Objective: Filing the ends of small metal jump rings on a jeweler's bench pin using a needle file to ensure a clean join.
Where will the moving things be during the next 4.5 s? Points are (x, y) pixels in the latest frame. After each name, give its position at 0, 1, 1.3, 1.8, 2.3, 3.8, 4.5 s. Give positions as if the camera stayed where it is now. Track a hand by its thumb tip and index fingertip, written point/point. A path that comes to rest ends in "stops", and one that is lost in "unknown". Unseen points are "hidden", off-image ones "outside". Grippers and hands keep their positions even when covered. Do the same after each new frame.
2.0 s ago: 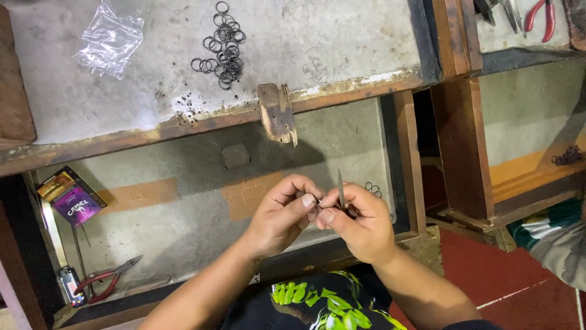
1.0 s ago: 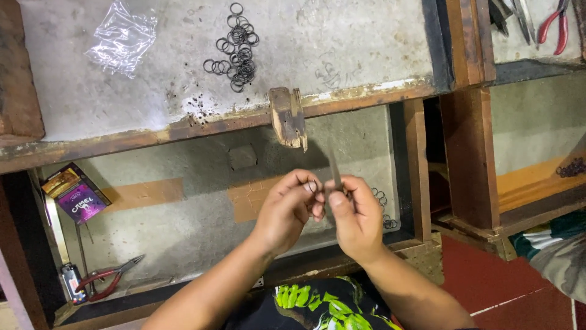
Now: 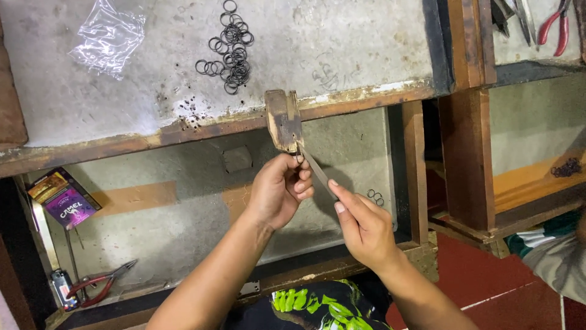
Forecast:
steel needle file: (320, 173) (316, 169) (320, 172) (317, 174) (316, 171) (309, 158) (335, 161)
left hand: (301, 162)/(303, 165) (300, 161)/(297, 161) (297, 158)/(297, 165) (296, 159)/(296, 169) (297, 160)/(296, 169) (296, 159)/(295, 169) (300, 171)/(299, 181)
right hand: (337, 201)/(325, 181) (339, 202)/(327, 185) (337, 201)/(327, 180) (333, 207)/(326, 187) (333, 205)/(323, 185) (333, 191)/(322, 173) (348, 191)/(342, 169)

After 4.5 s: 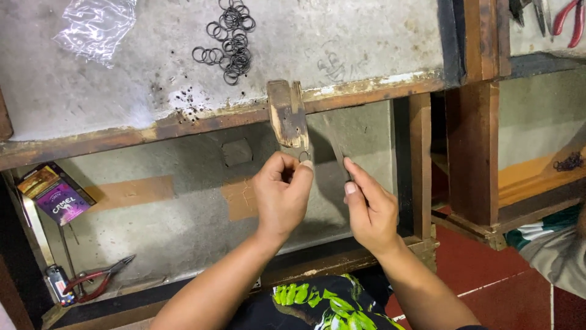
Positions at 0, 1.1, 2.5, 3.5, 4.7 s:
steel needle file: (340, 154) (328, 163) (313, 155) (303, 146) (310, 146)
left hand: (304, 164)/(303, 175) (300, 158)/(302, 165) stops
right hand: (353, 186)/(347, 163) (343, 194)/(337, 172) (336, 184)/(324, 166) (332, 170)/(315, 154) (341, 170)/(324, 154)

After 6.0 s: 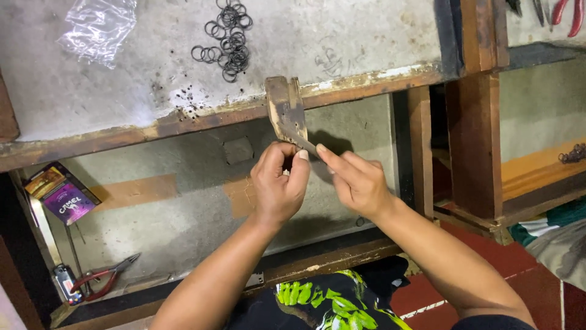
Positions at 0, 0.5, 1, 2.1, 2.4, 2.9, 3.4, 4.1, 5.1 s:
steel needle file: (305, 144) (337, 130) (350, 166) (365, 206) (370, 205) (363, 188) (325, 140) (318, 143) (325, 159)
small dark metal jump ring: (301, 148) (300, 150) (327, 195) (334, 220) (336, 227) (335, 225) (298, 159) (300, 149) (301, 145)
left hand: (298, 151)/(300, 158) (297, 154)/(299, 160) (327, 199)/(324, 209) (333, 226)/(333, 224) (336, 229)/(329, 227) (335, 235)/(328, 231) (301, 167)/(299, 173) (303, 153)/(304, 158) (304, 150)/(304, 150)
right hand: (337, 164)/(318, 151) (341, 160)/(342, 134) (336, 194)/(328, 187) (344, 231)/(343, 220) (349, 231)/(341, 221) (346, 224)/(339, 221) (332, 176)/(326, 161) (336, 179)/(331, 154) (347, 189)/(339, 168)

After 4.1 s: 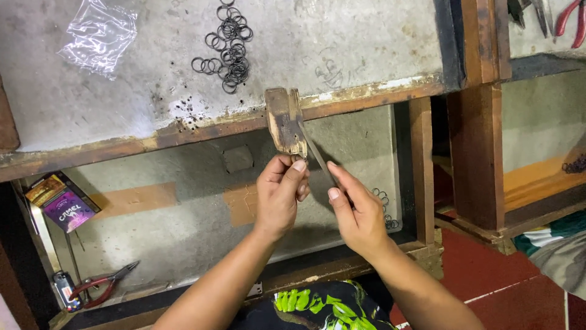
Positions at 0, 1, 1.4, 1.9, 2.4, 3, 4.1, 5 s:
steel needle file: (316, 154) (323, 169) (319, 142) (305, 122) (320, 163) (309, 156) (298, 150) (318, 157)
left hand: (302, 163)/(302, 168) (302, 160)/(302, 160) (302, 162)/(302, 161) (301, 158)/(299, 157) (303, 160)/(301, 158) (301, 159)/(298, 159) (302, 160)/(300, 158) (301, 161)/(303, 156)
right hand: (334, 190)/(329, 165) (345, 200)/(337, 179) (327, 171)/(325, 148) (303, 159)/(299, 143) (348, 187)/(333, 173) (351, 173)/(327, 163) (343, 165)/(320, 156) (355, 173)/(337, 162)

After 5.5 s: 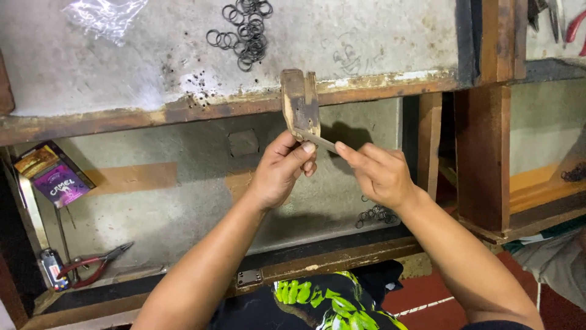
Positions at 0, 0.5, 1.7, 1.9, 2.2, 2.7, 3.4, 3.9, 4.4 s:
steel needle file: (320, 141) (336, 112) (326, 143) (323, 148) (310, 139) (308, 138) (299, 129) (367, 171) (399, 181)
small dark metal jump ring: (308, 141) (314, 147) (309, 142) (309, 142) (308, 142) (309, 142) (309, 141) (344, 183) (353, 210)
left hand: (312, 147)/(314, 143) (313, 153)/(314, 152) (311, 146)/(309, 148) (311, 146)/(309, 148) (310, 146)/(307, 146) (311, 146)/(307, 145) (311, 143)/(306, 143) (341, 186)/(342, 191) (351, 213)/(348, 218)
right hand: (360, 157)/(337, 147) (363, 143)/(351, 125) (345, 161)/(336, 140) (351, 168)/(338, 154) (347, 158)/(330, 146) (347, 154)/(328, 143) (342, 148)/(324, 136) (350, 180)/(344, 169) (363, 218)/(362, 212)

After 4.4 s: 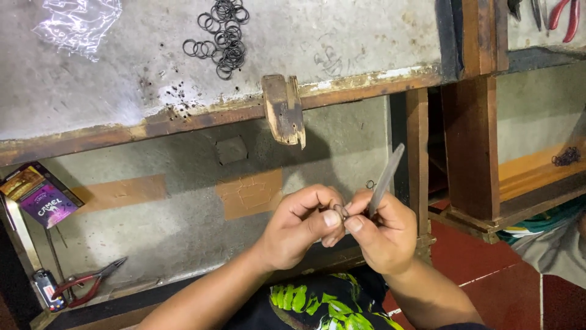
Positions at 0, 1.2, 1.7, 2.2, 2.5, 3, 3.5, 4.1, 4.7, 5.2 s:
steel needle file: (385, 182) (357, 164) (352, 172) (353, 164) (362, 168) (370, 166) (378, 185) (379, 213) (333, 160) (318, 153)
small dark metal jump ring: (341, 213) (330, 221) (329, 216) (331, 211) (332, 213) (331, 213) (329, 217) (328, 227) (304, 189) (297, 150)
left hand: (337, 217)/(336, 221) (330, 227)/(316, 233) (322, 219)/(304, 242) (325, 218)/(317, 231) (331, 216)/(320, 226) (332, 218)/(320, 214) (327, 224)/(319, 212) (319, 232)/(316, 227) (300, 185)/(301, 200) (298, 156)/(302, 168)
right hand: (351, 220)/(350, 214) (341, 216)/(332, 223) (337, 212)/(329, 216) (338, 205)/(332, 213) (340, 208)/(333, 208) (340, 217)/(334, 205) (334, 225)/(337, 226) (334, 233)/(338, 226) (344, 193)/(323, 169) (337, 193)/(334, 166)

